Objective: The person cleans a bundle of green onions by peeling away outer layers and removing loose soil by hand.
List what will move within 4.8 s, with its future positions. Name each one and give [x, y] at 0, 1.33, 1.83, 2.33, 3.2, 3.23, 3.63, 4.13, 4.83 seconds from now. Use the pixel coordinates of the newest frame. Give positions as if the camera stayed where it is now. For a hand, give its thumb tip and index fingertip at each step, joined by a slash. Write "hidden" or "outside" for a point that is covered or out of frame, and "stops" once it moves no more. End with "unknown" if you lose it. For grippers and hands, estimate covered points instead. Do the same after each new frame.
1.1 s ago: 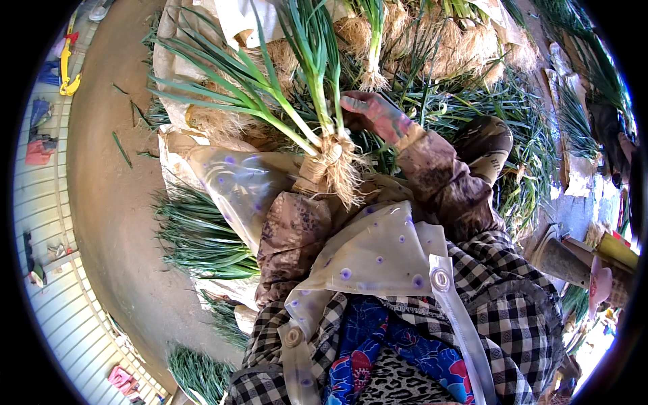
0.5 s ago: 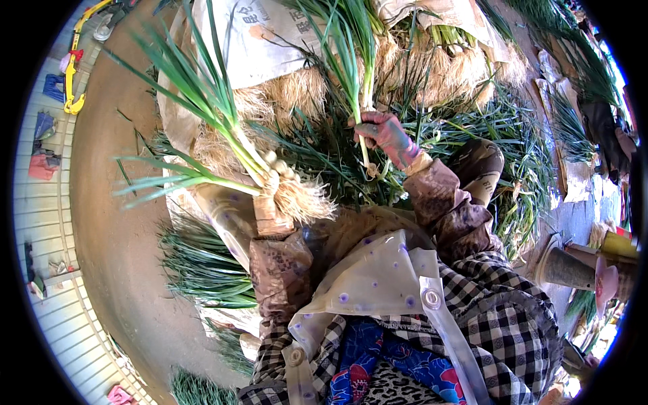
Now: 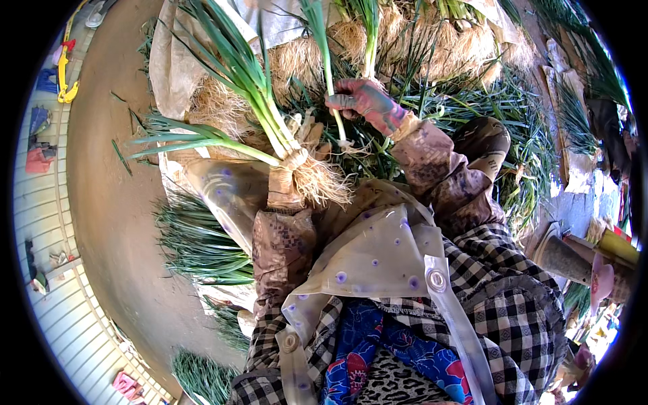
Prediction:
bundle of green onions: [265, 113] [267, 86] [280, 85] [276, 98] [283, 106] [278, 111] [280, 110] [290, 105] [296, 106]
green onion stalks with roots: [372, 35] [377, 28] [353, 49] [349, 57] [335, 64] [330, 68] [340, 72] [358, 66] [361, 70]
left hand: [304, 153]/[300, 135] [308, 113]/[308, 117] [328, 117]/[328, 113] [327, 126]/[325, 122] [322, 141]/[328, 136] [319, 144]/[324, 139] [323, 141]/[326, 132] [333, 131]/[330, 126] [336, 141]/[340, 124]
right hand: [331, 102]/[332, 101] [372, 86]/[372, 81] [345, 131]/[340, 130] [358, 69]/[356, 76] [334, 84]/[329, 84] [331, 90]/[326, 89] [350, 157]/[350, 159] [348, 94]/[353, 97] [355, 95]/[345, 89]

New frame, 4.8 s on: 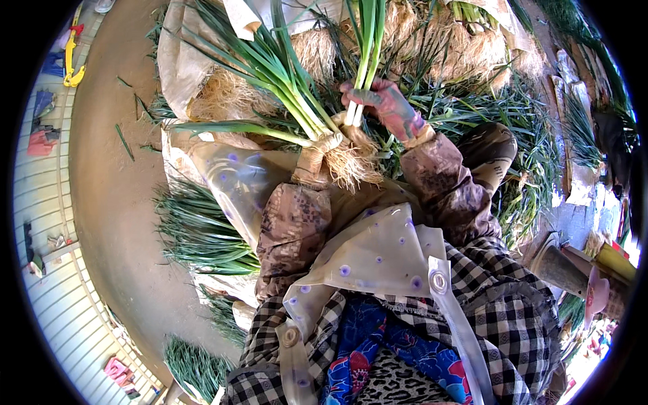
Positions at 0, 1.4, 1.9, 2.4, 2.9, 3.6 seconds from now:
bundle of green onions: [297, 101] [297, 97] [277, 111] [304, 111] [303, 115] [302, 110]
green onion stalks with roots: [367, 66] [369, 49] [347, 35] hidden hidden hidden
left hand: [337, 139]/[342, 121] [343, 127]/[341, 117] [316, 146]/[308, 121] [339, 151]/[342, 136] [339, 153]/[338, 150] [344, 155]/[338, 140]
right hand: [358, 91]/[348, 85] [355, 100]/[347, 103] [362, 77]/[354, 75] [316, 80]/[317, 84] [354, 124]/[357, 123] [316, 96]/[312, 83]

